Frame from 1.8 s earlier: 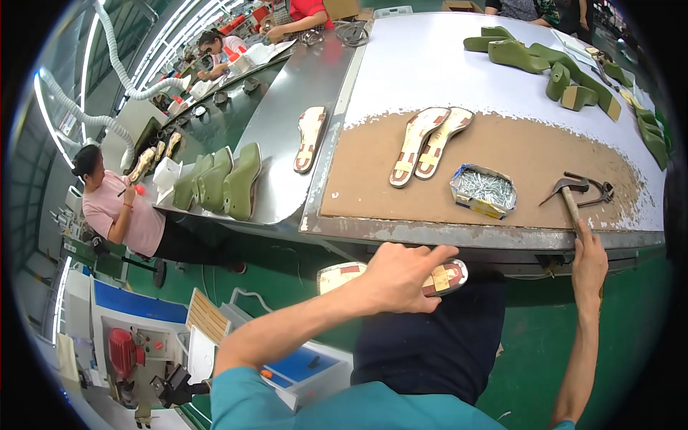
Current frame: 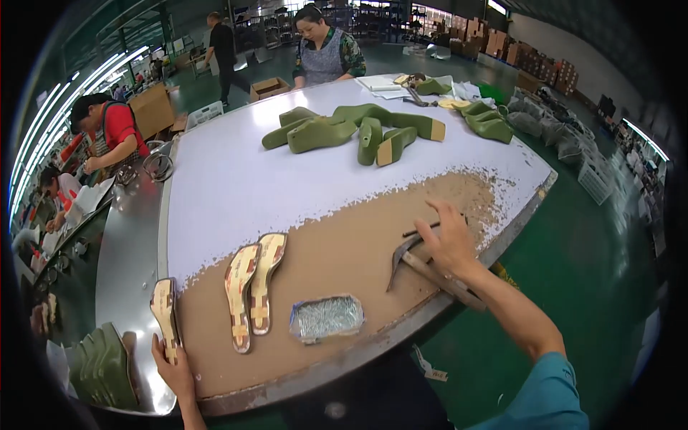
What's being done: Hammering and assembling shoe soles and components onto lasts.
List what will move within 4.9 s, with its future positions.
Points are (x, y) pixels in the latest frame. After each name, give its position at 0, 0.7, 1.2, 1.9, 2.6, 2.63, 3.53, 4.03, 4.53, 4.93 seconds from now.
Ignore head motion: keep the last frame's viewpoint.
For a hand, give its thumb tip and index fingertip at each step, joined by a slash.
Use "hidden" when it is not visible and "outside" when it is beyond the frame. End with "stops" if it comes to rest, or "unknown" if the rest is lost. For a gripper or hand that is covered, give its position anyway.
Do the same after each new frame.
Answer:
cream sole with brown tabs: (165, 315) (169, 311) (168, 311) (170, 306) (167, 299) (169, 301) (178, 329) stops
cream sole with brown tabs: hidden hidden hidden hidden hidden hidden outside outside (258, 424) (302, 407)
green shoe last: (396, 144) (393, 142) (405, 161) (422, 187) (422, 187) (422, 187) (407, 185) (411, 170) (367, 414) (337, 429)
green shoe last: (369, 140) (356, 155) (364, 210) stops
green shoe last: (320, 134) (320, 134) (275, 164) (266, 221) stops
green shoe last: (299, 116) (299, 116) (291, 119) (312, 156) stops
green shoe last: (360, 113) (360, 113) (357, 114) (353, 115) (381, 162) (378, 159) (352, 145) stops
green shoe last with tan tip: (417, 125) (417, 125) (417, 125) (417, 125) (421, 141) (418, 143) (407, 162) stops
left hand: (175, 349)/(153, 336) (183, 361)/(163, 344) (190, 375)/(168, 360) (194, 372)/(171, 358) (181, 358)/(163, 351) (181, 358)/(164, 351) outside outside/(211, 429) outside/(328, 392) outside/(319, 416)
right hand: (416, 221)/(427, 199) (383, 161)/(396, 158) (302, 113)/(312, 105) (344, 128)/(346, 118) (423, 140)/(429, 133) (422, 145)/(427, 138) (378, 188)/(379, 166) (448, 184)/(444, 184) (331, 423)/(325, 405) outside/(358, 417)

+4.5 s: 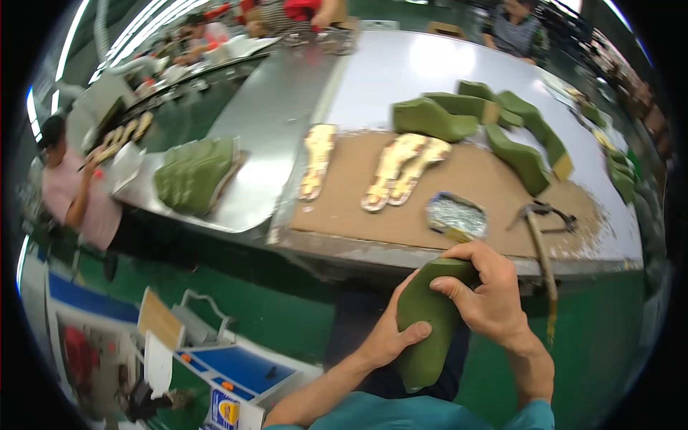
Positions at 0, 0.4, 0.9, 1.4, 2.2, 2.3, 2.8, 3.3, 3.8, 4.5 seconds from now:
wooden-handled hammer: (536, 236) (536, 236) (536, 236) (536, 236) (536, 236) (536, 236) (536, 236) (536, 236) (536, 229) (507, 298)
cream sole with brown tabs: (339, 273) (393, 275) (376, 267) (370, 282) (376, 276) (373, 276) (359, 276) (370, 284) (371, 292) (370, 291)
green shoe last: (432, 317) (386, 324) (389, 292) (364, 301) hidden hidden hidden hidden hidden hidden
left hand: (428, 323)/(422, 275) (353, 289)/(398, 293) (315, 253)/(323, 227) (337, 259)/(344, 234) (459, 205)/(455, 201) (458, 203)/(455, 197) (423, 268)/(428, 256) (407, 283)/(411, 276) (414, 296)/(417, 291) (417, 298)/(418, 291)
right hand: (434, 287)/(445, 263) (413, 351)/(426, 313) (417, 312)/(428, 279) (398, 313)/(393, 289) (397, 311)/(404, 286) (396, 311)/(403, 286) (396, 312)/(400, 287) (478, 286)/(496, 262) (547, 273)/(551, 253) (504, 351)/(522, 327)

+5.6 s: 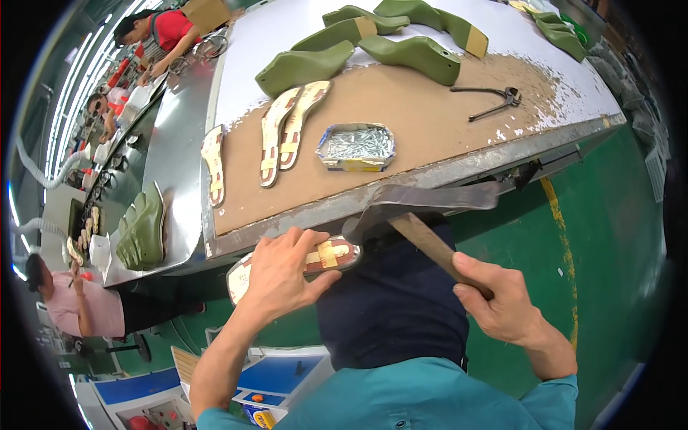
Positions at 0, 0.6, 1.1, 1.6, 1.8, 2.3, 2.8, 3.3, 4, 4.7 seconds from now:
wooden-handled hammer: (419, 231) (551, 127) (538, 189) (440, 228) (436, 190) (481, 115) (491, 123) stops
cream sole with brown tabs: (292, 264) (292, 268) (294, 268) (294, 269) (287, 267) (190, 223) hidden hidden hidden hidden
cream sole with brown tabs: (273, 133) (273, 133) (273, 133) (273, 133) (273, 133) (273, 133) (279, 122) (271, 174) (247, 243) (273, 278)
green shoe last: hidden hidden hidden hidden (298, 282) (169, 217) stops
green shoe last: (414, 56) (414, 56) (414, 56) (414, 56) (414, 56) (414, 56) (397, 62) (263, 134) (267, 287) (291, 300)
left hand: (334, 275)/(322, 239) (341, 273)/(322, 244) (343, 273)/(324, 242) (340, 278)/(322, 245) (332, 273)/(304, 233) (179, 240)/(166, 240) (291, 151)/(267, 128) (250, 160)/(273, 140) (188, 267)/(185, 202) (237, 283)/(232, 260)
right hand: (458, 289)/(456, 256) (526, 266)/(546, 225) (477, 281)/(478, 259) (453, 273)/(448, 258) (468, 231)/(458, 212) (493, 115)/(495, 93) (426, 78)/(432, 74) (355, 191)/(361, 163) (369, 264)/(368, 231) (343, 275)/(323, 268)

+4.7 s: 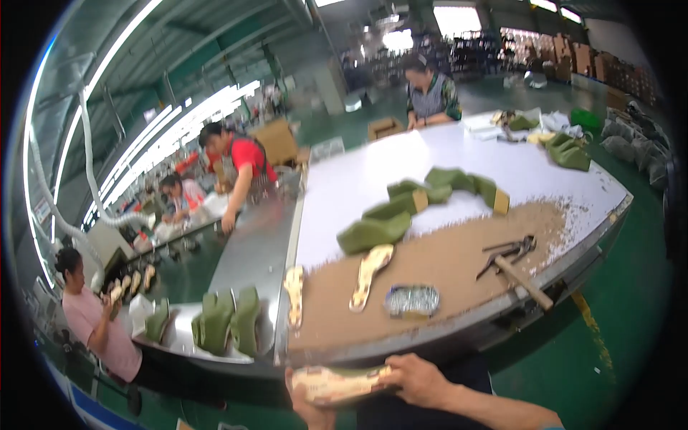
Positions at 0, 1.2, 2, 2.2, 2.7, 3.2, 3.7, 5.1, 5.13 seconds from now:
wooden-handled hammer: (512, 271) (512, 271) (512, 271) (512, 271) (512, 271) (512, 271) (512, 271) (431, 356) (429, 354)
cream sole with brown tabs: (339, 384) (343, 377) (356, 376) (356, 376) (355, 376) (349, 377) (342, 370) (352, 374) (351, 374)
left hand: (299, 386)/(295, 370) (311, 380)/(300, 362) (414, 301)/(412, 298) (411, 297)/(412, 293) (409, 294)/(411, 285) (403, 295)/(397, 293) (371, 358)/(370, 355) (394, 374)/(391, 370) (395, 374)/(392, 370)
right hand: (391, 389)/(379, 380) (393, 388)/(386, 374) (390, 386)/(389, 370) (390, 387)/(388, 372) (389, 386)/(388, 371) (390, 388)/(387, 373) (393, 389)/(389, 365) (467, 379)/(456, 356) (461, 381)/(448, 359)

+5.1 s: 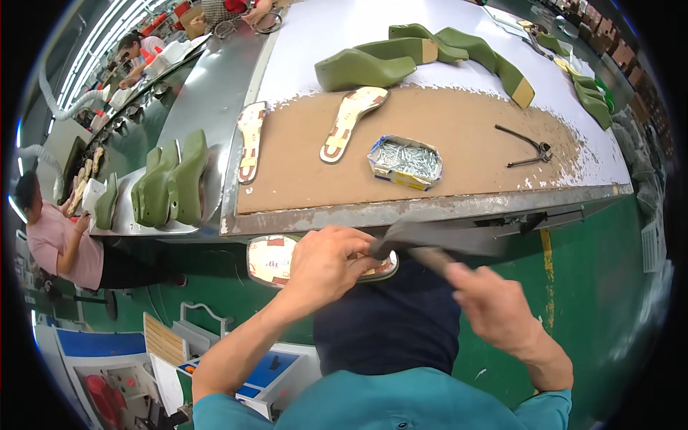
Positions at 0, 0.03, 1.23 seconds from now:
wooden-handled hammer: (432, 253) (427, 247) (468, 227)
left hand: (373, 263)/(369, 256) (375, 264)/(371, 256) (360, 282)/(360, 245)
right hand: (468, 295)/(469, 264) (458, 294)/(454, 263) (481, 286)/(484, 250)

